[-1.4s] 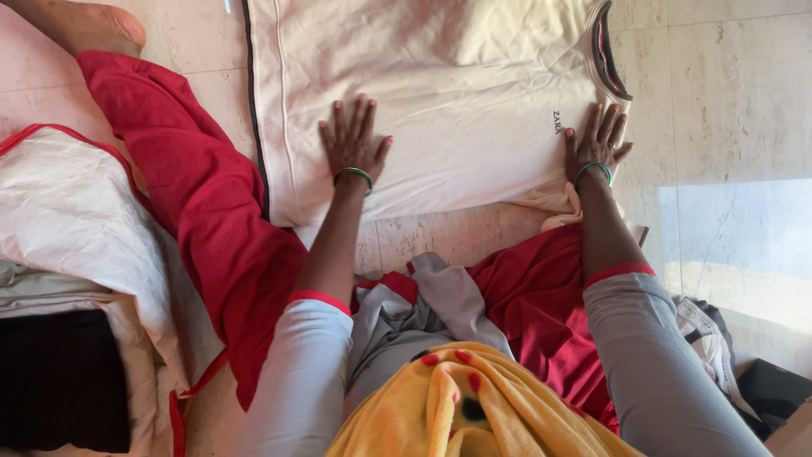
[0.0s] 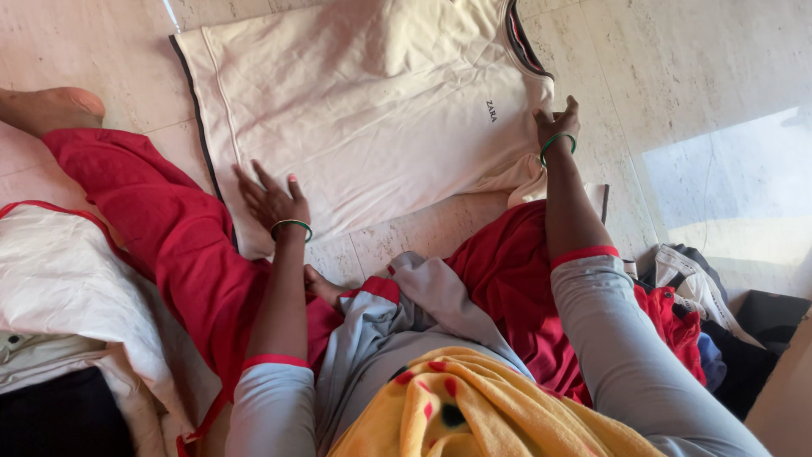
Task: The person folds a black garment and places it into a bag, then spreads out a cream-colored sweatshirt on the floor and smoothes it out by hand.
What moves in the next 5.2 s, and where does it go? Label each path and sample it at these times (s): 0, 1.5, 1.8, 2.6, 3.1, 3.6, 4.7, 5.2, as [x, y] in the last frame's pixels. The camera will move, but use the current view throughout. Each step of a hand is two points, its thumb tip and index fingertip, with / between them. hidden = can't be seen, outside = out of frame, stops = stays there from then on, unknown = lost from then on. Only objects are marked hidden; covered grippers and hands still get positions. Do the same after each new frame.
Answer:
cream sweatshirt: [374, 121] [379, 116] [388, 118] [419, 263] [435, 187] [393, 118] [378, 129] [374, 127]
left hand: [295, 178]/[253, 162] [236, 175]/[228, 169] [196, 182]/[172, 166] [111, 285]/[114, 271] [255, 185]/[244, 167] [282, 181]/[230, 150] [327, 208]/[273, 164] [331, 228]/[272, 168]
right hand: [533, 112]/[568, 98] [551, 106]/[553, 95] [583, 103]/[585, 83] unknown

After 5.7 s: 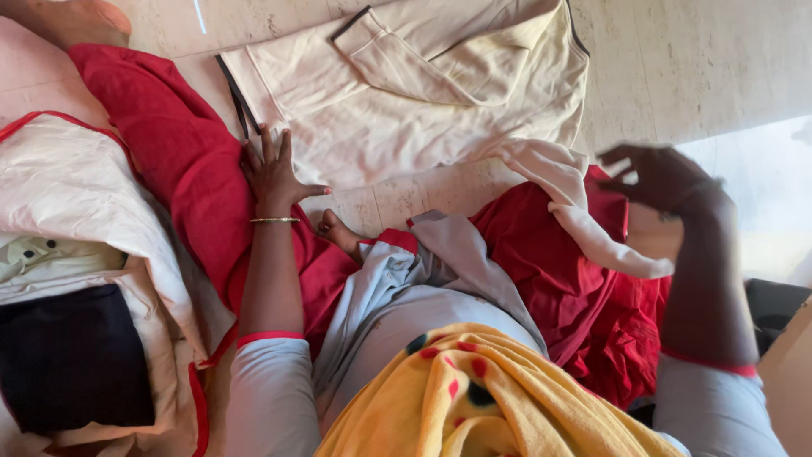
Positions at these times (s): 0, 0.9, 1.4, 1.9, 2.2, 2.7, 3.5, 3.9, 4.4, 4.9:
cream sweatshirt: [412, 95] [412, 92] [408, 103] [426, 94] [427, 90] [416, 99] [422, 111] [426, 94] [409, 115] [422, 106]
left hand: [330, 198]/[285, 130] [319, 160]/[279, 126] [286, 145]/[265, 131] [264, 96]/[236, 105] [259, 80]/[248, 93] [230, 61]/[213, 50] [274, 96]/[209, 55] [395, 138]/[366, 103] [411, 171]/[400, 143] [325, 79]/[295, 47]
right hand: [598, 189]/[599, 166] [533, 114]/[538, 101] [507, 122]/[515, 121] [508, 112]/[563, 79] [512, 115]/[563, 82] [555, 145]/[578, 108] [559, 129]/[608, 97] [472, 159]/[480, 117] [549, 72]/[558, 51] [318, 114]/[331, 62]

